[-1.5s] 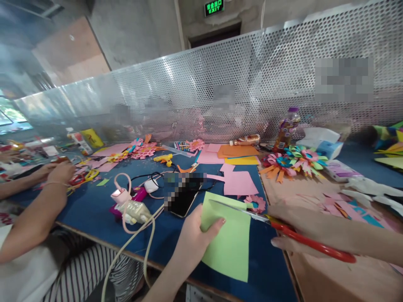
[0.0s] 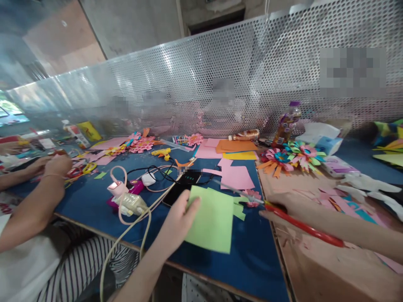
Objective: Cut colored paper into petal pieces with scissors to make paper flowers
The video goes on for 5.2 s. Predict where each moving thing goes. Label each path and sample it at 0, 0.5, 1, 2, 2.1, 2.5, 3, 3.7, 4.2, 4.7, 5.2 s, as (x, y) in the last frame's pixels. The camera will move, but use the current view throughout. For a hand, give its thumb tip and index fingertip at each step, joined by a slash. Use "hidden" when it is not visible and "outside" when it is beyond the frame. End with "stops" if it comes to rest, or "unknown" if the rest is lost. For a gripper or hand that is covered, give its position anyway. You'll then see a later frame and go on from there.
green paper sheet: (211, 219) (220, 179) (225, 155) stops
red and yellow scissors: (272, 208) (288, 180) stops
bunch of green paper strips: (239, 210) (239, 210) (239, 210) (231, 178) (239, 172) (246, 188) (248, 186) (251, 182) (246, 180) (245, 180) (247, 177)
right hand: (266, 210)/(279, 215) (290, 181)/(302, 188) unknown

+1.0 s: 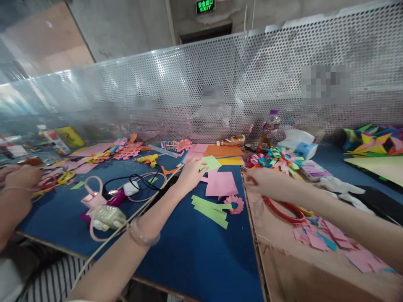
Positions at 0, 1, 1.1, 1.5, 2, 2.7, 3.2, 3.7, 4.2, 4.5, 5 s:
bunch of green paper strips: (210, 210) (206, 190) (213, 183) (217, 201) (221, 197) (223, 194) (220, 191) (219, 191) (221, 188) (222, 187) (222, 185)
left hand: (207, 166)/(207, 164) (182, 154)/(196, 157) (186, 155)/(204, 157) (233, 206)/(243, 209) (232, 205)/(246, 210) (224, 190)/(232, 190) (222, 191)/(226, 190) (221, 190)/(224, 193) (221, 189)/(225, 189) (223, 192)/(226, 187) (221, 188)/(225, 184)

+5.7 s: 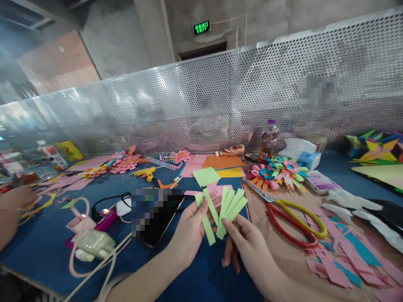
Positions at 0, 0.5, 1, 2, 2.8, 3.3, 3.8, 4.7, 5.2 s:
bunch of green paper strips: (220, 211) (222, 214) (219, 216) (206, 256) (184, 244) (182, 232) stops
pink paper sheet with tab: (218, 191) (218, 191) (218, 191) (218, 191) (218, 191) (218, 191) (236, 160) (223, 181) (221, 183)
left hand: (210, 201)/(216, 191) (215, 206)/(220, 194) (215, 207)/(221, 197) (221, 250)/(219, 281) (193, 222)/(198, 222) (193, 221)/(190, 199) (192, 217)/(190, 201) (228, 191)/(232, 203) (226, 194)/(231, 193)
right hand: (225, 219)/(222, 229) (224, 223)/(225, 236) (222, 225)/(219, 235) (208, 279)/(210, 282) (218, 250)/(214, 259) (234, 200)/(241, 205) (261, 172)/(262, 176) (275, 208)/(278, 211) (279, 209)/(290, 212)

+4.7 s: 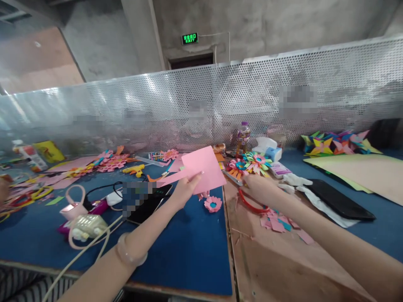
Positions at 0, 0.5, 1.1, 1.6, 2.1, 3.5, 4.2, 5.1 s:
red and yellow scissors: (247, 190) (246, 188) (237, 172) (215, 165) (213, 163) (201, 171) (206, 161) (204, 158)
pink paper sheet with tab: (203, 169) (201, 173) (219, 189) (225, 199) (226, 199) (224, 202) (220, 192) (211, 191)
left hand: (204, 173)/(208, 183) (202, 175)/(208, 177) (219, 191)/(226, 192) (224, 200)/(228, 193) (225, 201)/(228, 194) (223, 203)/(228, 197) (218, 194)/(223, 190) (209, 193)/(215, 186)
right hand: (240, 187)/(244, 189) (246, 189)/(254, 191) (234, 190)/(234, 179) (235, 199)/(223, 184) (234, 195)/(224, 185) (236, 196)/(228, 185) (228, 192)/(221, 178) (219, 189)/(220, 169)

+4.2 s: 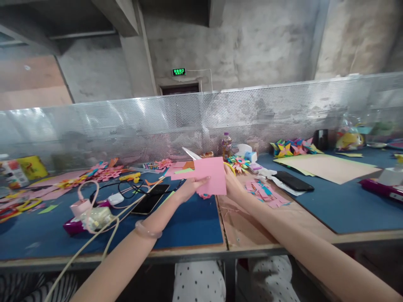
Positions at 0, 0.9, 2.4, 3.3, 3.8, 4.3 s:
red and yellow scissors: (199, 159) (197, 154) (213, 176) (229, 167) (224, 169) (219, 171)
pink paper sheet with tab: (210, 176) (204, 174) (180, 159) (202, 162) (198, 174) (175, 156)
left hand: (209, 178)/(213, 178) (202, 177)/(206, 175) (185, 166)/(189, 166) (194, 173)/(194, 166) (191, 171)/(192, 172) (170, 161)/(171, 162)
right hand: (217, 180)/(211, 170) (209, 177)/(209, 162) (210, 180)/(210, 180) (216, 167)/(218, 167) unknown

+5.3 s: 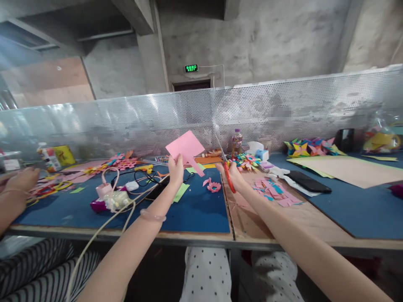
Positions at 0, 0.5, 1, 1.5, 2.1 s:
red and yellow scissors: (226, 165) (221, 170) stops
left hand: (181, 154)/(181, 152) (182, 154)/(181, 153) (183, 153)/(182, 153) (189, 153)/(188, 153) (185, 154)/(183, 153)
right hand: (218, 166)/(224, 168) (218, 172)/(221, 175) stops

